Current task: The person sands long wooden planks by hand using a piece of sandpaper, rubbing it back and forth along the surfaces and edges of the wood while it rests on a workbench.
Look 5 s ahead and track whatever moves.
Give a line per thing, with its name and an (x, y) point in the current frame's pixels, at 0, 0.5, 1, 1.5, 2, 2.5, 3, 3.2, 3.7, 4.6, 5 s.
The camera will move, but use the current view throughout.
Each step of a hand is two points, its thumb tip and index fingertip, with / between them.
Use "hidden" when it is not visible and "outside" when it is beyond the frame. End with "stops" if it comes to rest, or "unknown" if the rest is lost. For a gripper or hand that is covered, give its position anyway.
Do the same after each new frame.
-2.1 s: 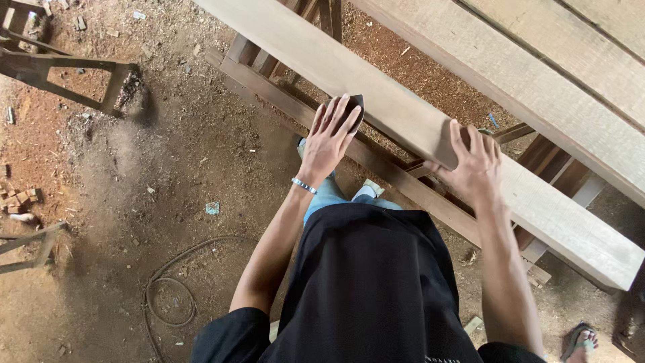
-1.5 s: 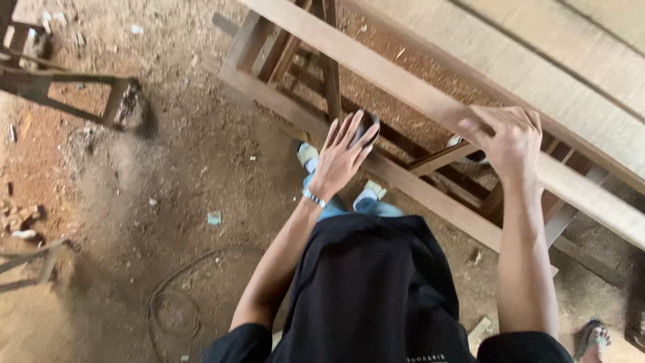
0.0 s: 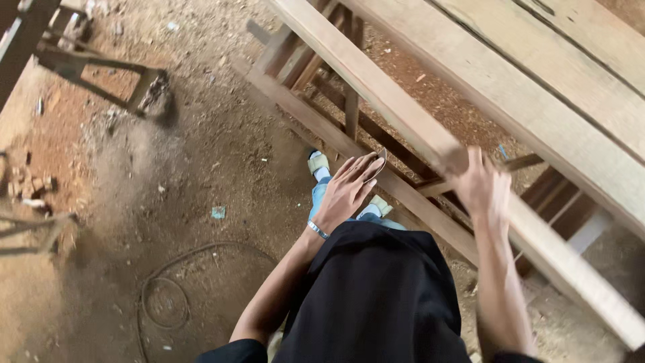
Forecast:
dark sandpaper piece: (376, 164) (373, 132) (253, 40) (259, 37) (251, 32) (254, 32) (262, 34) (263, 19) (269, 25) (256, 30) (317, 83)
long wooden plank with a grey end: (433, 146) (417, 163) (411, 157) (394, 148) (394, 139) (383, 140) (378, 135) (376, 128) (380, 132) (391, 146) (395, 147)
left hand: (375, 182)/(380, 159) (370, 150)/(381, 125) (270, 47)/(264, 28) (266, 55)/(271, 47) (251, 50)/(256, 35) (263, 53)/(260, 31) (268, 55)/(270, 34) (276, 41)/(269, 17) (280, 48)/(286, 34) (269, 47)/(270, 29) (314, 110)/(324, 90)
right hand: (439, 161)/(472, 157) (446, 199)/(474, 175) (432, 172)/(449, 157) (353, 99)/(368, 102) (345, 122)/(379, 105) (342, 122)/(372, 107) (337, 114)/(364, 99) (338, 111)/(364, 95) (340, 111)/(367, 96) (336, 112)/(367, 98) (339, 112)/(367, 102)

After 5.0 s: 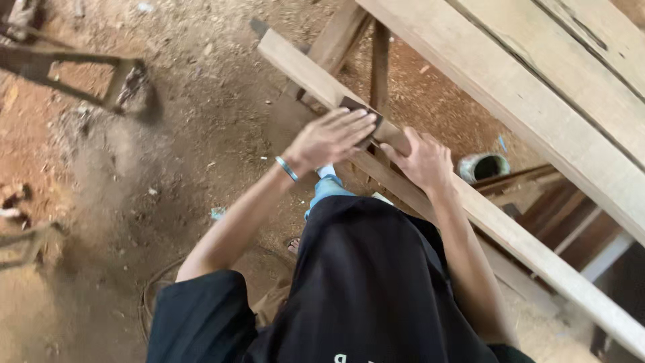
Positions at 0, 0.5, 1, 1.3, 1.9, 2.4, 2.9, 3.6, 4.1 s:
dark sandpaper piece: (361, 118) (343, 104) (370, 109) (266, 29) (274, 49) (286, 45) (310, 70) (338, 62) (400, 114)
long wooden plank with a grey end: (443, 187) (445, 186) (442, 183) (436, 173) (439, 172) (432, 171) (433, 173) (473, 201) (518, 217)
left hand: (356, 147)/(369, 127) (350, 118)/(355, 93) (381, 133)/(385, 105) (277, 34)/(266, 13) (287, 69)/(278, 44) (294, 67)/(292, 45) (311, 99)/(321, 86) (356, 81)/(354, 60) (401, 142)/(415, 118)
right hand: (383, 148)/(405, 132) (383, 148)/(406, 129) (387, 148)/(404, 134) (382, 143)/(406, 124) (378, 143)/(403, 120) (376, 139)/(401, 119) (374, 142)/(400, 122) (441, 208)/(490, 165) (474, 209)/(500, 183)

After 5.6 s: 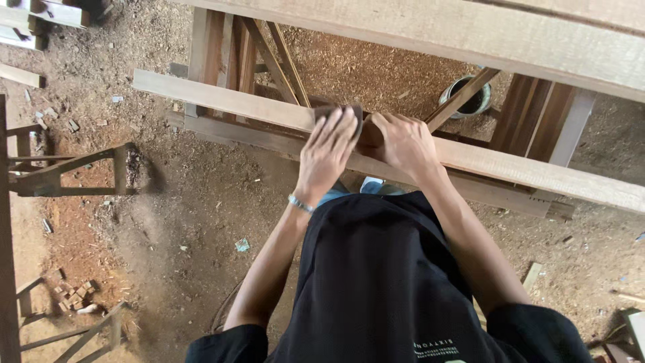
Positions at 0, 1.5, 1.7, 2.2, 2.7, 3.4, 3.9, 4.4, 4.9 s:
dark sandpaper piece: (340, 119) (123, 57) (216, 71) (256, 119) (252, 117) (318, 123) (337, 131) (325, 132) (335, 135)
long wooden plank with a grey end: (393, 141) (300, 118) (227, 104) (227, 104) (236, 99) (258, 99) (270, 104) (284, 109) (317, 127)
left hand: (352, 133)/(354, 113) (142, 59)/(142, 49) (198, 76)/(216, 77) (226, 107)/(235, 113) (206, 81)/(206, 79) (209, 79)/(208, 77) (215, 78)/(216, 79) (267, 118)/(264, 86) (300, 139)/(304, 99)
right hand: (375, 139)/(371, 113) (366, 94)/(363, 100) (283, 95)/(287, 88) (242, 118)/(260, 114) (255, 137)/(243, 107) (317, 127)/(318, 121) (325, 141)/(325, 127) (315, 139)/(314, 123) (348, 152)/(348, 127)

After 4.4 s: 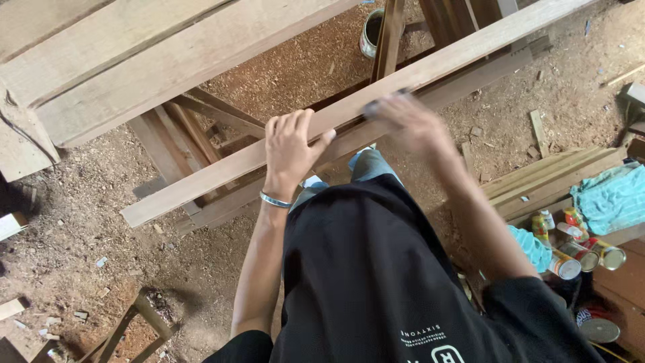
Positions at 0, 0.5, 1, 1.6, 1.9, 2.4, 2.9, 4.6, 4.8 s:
dark sandpaper piece: (387, 105) (420, 90) (432, 73) (445, 68) (509, 34) (434, 80) (419, 73) (565, 12) (595, 26)
long wooden plank with a grey end: (363, 103) (398, 96) (423, 82) (438, 72) (426, 76) (389, 92) (377, 102) (418, 94) (416, 94)
left hand: (333, 132)/(307, 109) (369, 129)/(351, 92) (372, 128)/(349, 98) (376, 117)/(355, 98) (383, 113)/(352, 99) (373, 117)/(348, 94) (367, 124)/(343, 100) (321, 76)/(324, 98) (317, 79)/(322, 101)
right hand: (384, 117)/(368, 107) (444, 93)/(425, 75) (439, 69)/(436, 58) (433, 87)/(430, 60) (487, 43)/(491, 30) (431, 99)/(423, 79) (406, 91)/(407, 63) (582, 12)/outside (588, 41)/(576, 27)

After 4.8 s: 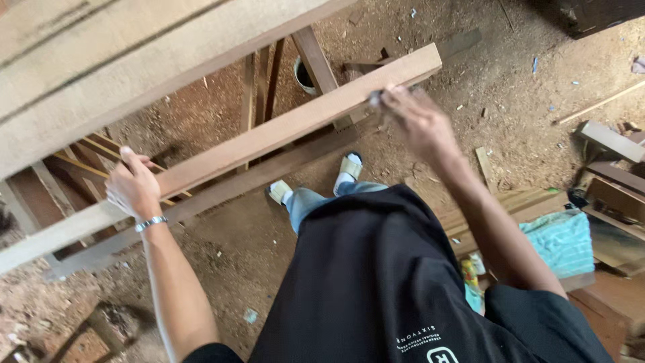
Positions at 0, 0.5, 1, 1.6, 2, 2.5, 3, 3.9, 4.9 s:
dark sandpaper piece: (388, 97) (464, 54) (433, 64) (410, 68) (456, 47) (451, 56) (382, 60) (363, 76) (334, 192)
long wooden plank with a grey end: (212, 163) (219, 166) (209, 169) (207, 171) (216, 162) (218, 162) (234, 148) (272, 134) (280, 129)
left hand: (123, 147)/(149, 161) (132, 144)/(152, 158) (129, 145)/(150, 159) (134, 148)/(153, 161) (137, 141)/(152, 154) (137, 142)/(151, 153) (141, 135)/(154, 148) (231, 171)/(200, 154) (216, 174)/(181, 131)
right hand: (380, 113)/(372, 96) (445, 81)/(438, 74) (414, 75)/(409, 63) (398, 75)/(397, 58) (432, 41)/(439, 24) (429, 56)/(433, 39) (354, 78)/(355, 53) (360, 75)/(346, 64) (340, 182)/(342, 185)

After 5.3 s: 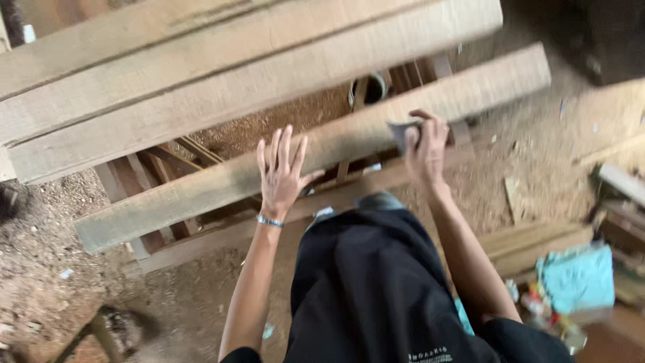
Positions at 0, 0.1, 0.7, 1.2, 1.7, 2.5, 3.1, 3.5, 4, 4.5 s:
dark sandpaper piece: (403, 135) (402, 133) (401, 120) (391, 52) (414, 174) (433, 83) (442, 5) outside outside hidden
long wooden plank with a grey end: (328, 148) (326, 155) (330, 163) (279, 66) stops
long pale wooden plank: (242, 45) (242, 45) (242, 45) (242, 45) (242, 45) (242, 45) outside outside outside (205, 79)
left hand: (326, 174)/(305, 135) (331, 178)/(310, 140) (345, 173)/(316, 130) (322, 96)/(291, 66) (318, 178)/(307, 171) outside outside outside outside outside
right hand: (414, 130)/(416, 121) (404, 123)/(407, 114) (409, 113)/(406, 105) (402, 46)/(409, 28) (425, 160)/(421, 159) (455, 30)/(441, 51) outside outside outside (487, 67)/(503, 82)

